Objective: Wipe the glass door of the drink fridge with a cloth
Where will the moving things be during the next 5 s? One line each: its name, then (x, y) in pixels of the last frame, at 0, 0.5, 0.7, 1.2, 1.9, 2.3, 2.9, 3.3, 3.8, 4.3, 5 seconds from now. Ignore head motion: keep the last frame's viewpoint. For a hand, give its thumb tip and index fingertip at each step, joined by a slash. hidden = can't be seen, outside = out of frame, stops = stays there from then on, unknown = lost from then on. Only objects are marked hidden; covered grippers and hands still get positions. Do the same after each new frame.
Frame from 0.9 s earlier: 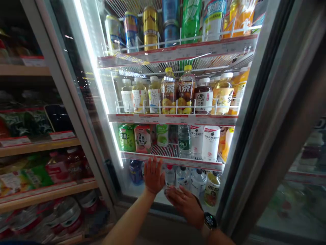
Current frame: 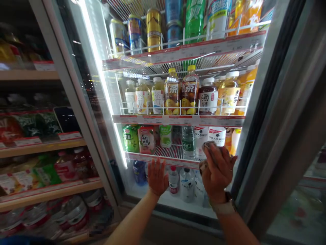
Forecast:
gray-brown cleaning cloth: (210, 158) (177, 194) (174, 197) (198, 165) (180, 183) (177, 194) (206, 165) (180, 181) (196, 176) (195, 168) (184, 187)
right hand: (211, 163)/(206, 150) (176, 201)/(167, 195) (174, 205)/(166, 199) (196, 165)/(190, 156) (179, 188)/(168, 183) (175, 202)/(167, 197) (206, 164)/(202, 152) (182, 186)/(171, 180) (195, 176)/(189, 167) (194, 168)/(189, 158) (182, 191)/(172, 186)

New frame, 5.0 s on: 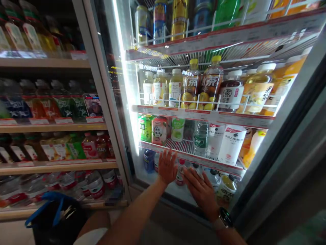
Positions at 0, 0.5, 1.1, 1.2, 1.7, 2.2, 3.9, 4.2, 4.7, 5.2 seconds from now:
gray-brown cleaning cloth: (193, 179) (196, 165) (186, 170) (186, 171) (187, 165) (190, 146) (184, 156) (188, 152) (184, 153) (181, 154)
left hand: (176, 165)/(175, 154) (176, 165)/(175, 154) (177, 163)/(175, 153) (177, 163)/(175, 153) (177, 163)/(176, 153) (176, 165)/(175, 154) (180, 162)/(174, 144) (185, 162)/(176, 143) (230, 205)/(247, 187) (217, 186)/(227, 164)
right hand: (190, 183)/(181, 176) (195, 168)/(188, 161) (187, 178)/(179, 172) (188, 178)/(179, 173) (189, 173)/(180, 167) (193, 155)/(180, 148) (186, 166)/(177, 160) (187, 162)/(179, 156) unknown

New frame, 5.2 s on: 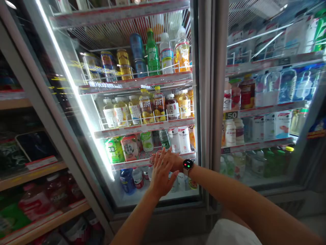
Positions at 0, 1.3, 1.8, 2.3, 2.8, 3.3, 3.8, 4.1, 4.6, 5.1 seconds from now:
gray-brown cleaning cloth: (154, 161) (137, 183) (133, 188) (148, 167) (158, 152) (158, 138) (160, 159) (164, 158) (174, 152) (162, 176)
left hand: (177, 170)/(177, 154) (180, 201)/(185, 179) (174, 206)/(178, 176) (149, 181)/(152, 158) (148, 156)/(143, 145) (148, 159)/(144, 149) (148, 160)/(143, 152) (152, 163)/(146, 154) (151, 170)/(148, 161) (151, 170)/(149, 161)
right hand: (158, 167)/(153, 163) (154, 192)/(142, 175) (150, 194)/(136, 180) (141, 191)/(135, 192) (165, 159)/(154, 156) (162, 143)/(153, 138) (165, 164)/(157, 161) (166, 162)/(158, 158) (174, 159)/(169, 153) (164, 181)/(155, 180)

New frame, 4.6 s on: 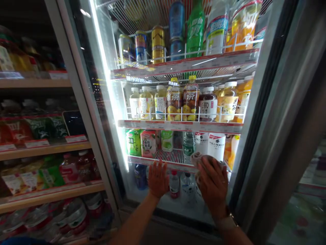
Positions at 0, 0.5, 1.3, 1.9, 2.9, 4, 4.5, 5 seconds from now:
gray-brown cleaning cloth: (203, 165) (179, 188) (182, 174) (200, 168) (187, 174) (190, 172) (178, 192) (207, 167)
right hand: (201, 174)/(196, 165) (180, 195)/(170, 191) (182, 181)/(174, 172) (202, 174)/(196, 165) (190, 180)/(181, 173) (191, 178)/(183, 171) (179, 201)/(168, 195) (208, 173)/(204, 164)

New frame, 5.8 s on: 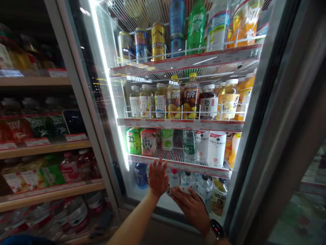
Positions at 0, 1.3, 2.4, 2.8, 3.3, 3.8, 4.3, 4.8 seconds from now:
gray-brown cleaning cloth: (178, 193) (198, 165) (206, 159) (177, 185) (184, 175) (177, 177) (184, 178) (175, 178)
right hand: (180, 202)/(171, 197) (200, 173)/(192, 164) (206, 167)/(203, 155) (177, 191)/(167, 187) (187, 181)/(178, 174) (177, 183)/(168, 178) (187, 186)/(178, 180) (176, 185)/(167, 180)

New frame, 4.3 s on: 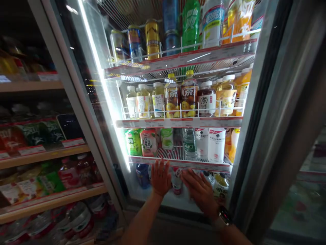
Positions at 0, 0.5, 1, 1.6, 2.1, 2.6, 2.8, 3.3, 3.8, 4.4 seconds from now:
gray-brown cleaning cloth: (186, 176) (178, 177) (203, 167) (181, 188) (202, 160) (180, 190) (183, 189) (206, 164) (184, 177) (185, 174)
right hand: (190, 184)/(180, 178) (179, 184)/(170, 179) (206, 173)/(198, 164) (182, 196)/(171, 193) (205, 167)/(198, 157) (183, 199)/(172, 195) (185, 196)/(176, 194) (206, 172)/(201, 161) (186, 185)/(176, 181) (188, 181)/(177, 176)

